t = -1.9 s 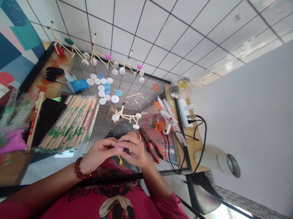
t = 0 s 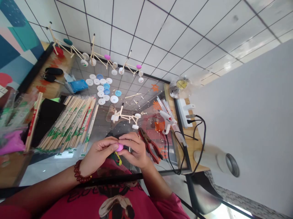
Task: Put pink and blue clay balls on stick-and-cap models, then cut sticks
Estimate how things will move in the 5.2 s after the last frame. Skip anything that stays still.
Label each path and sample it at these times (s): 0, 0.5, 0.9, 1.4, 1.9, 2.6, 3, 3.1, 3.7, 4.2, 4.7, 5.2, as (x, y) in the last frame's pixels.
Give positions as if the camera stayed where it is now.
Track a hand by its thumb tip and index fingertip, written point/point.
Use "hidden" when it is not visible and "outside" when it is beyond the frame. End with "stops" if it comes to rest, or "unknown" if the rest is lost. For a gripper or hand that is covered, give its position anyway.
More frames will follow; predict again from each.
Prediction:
small pink clay ball: (120, 147) (121, 148) (119, 148) (123, 139) (119, 136) (122, 144) (120, 144) (120, 142) (118, 140) (119, 139) (121, 145) (121, 141)
left hand: (120, 144)/(123, 148) (121, 145)/(122, 153) (120, 144)/(120, 151) (125, 139)/(127, 141) (122, 137)/(122, 135) (121, 145)/(125, 143) (120, 145)/(126, 141) (120, 143)/(125, 141) (122, 141)/(125, 141) (122, 140)/(122, 141) (124, 145)/(122, 142) (122, 145)/(122, 139)
right hand: (117, 153)/(118, 142) (116, 151)/(115, 144) (115, 159)/(116, 142) (120, 140)/(120, 137) (121, 138)/(120, 136) (123, 144)/(119, 136) (123, 144)/(120, 138) (123, 144)/(120, 138) (124, 140)/(119, 138) (116, 142)/(119, 137) (114, 144)/(119, 139) (120, 141)/(120, 139)

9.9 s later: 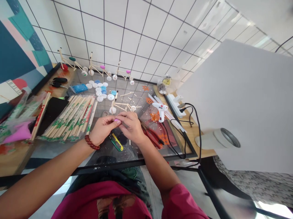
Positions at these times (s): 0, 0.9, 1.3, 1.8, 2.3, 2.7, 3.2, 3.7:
right hand: (119, 122)/(114, 118) (115, 125)/(116, 119) (114, 132)/(112, 119) (118, 122)/(116, 116) (119, 124)/(114, 115) (118, 123)/(115, 118) stops

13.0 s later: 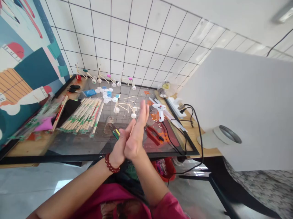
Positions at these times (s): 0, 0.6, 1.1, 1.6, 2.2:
left hand: (118, 123)/(132, 115) (114, 118)/(129, 112) (115, 116)/(127, 109) (113, 115)/(127, 111) (111, 116)/(124, 108)
right hand: (127, 147)/(144, 111) (122, 144)/(134, 116) (119, 150)/(137, 113) (125, 130)/(141, 109) (110, 140)/(135, 111)

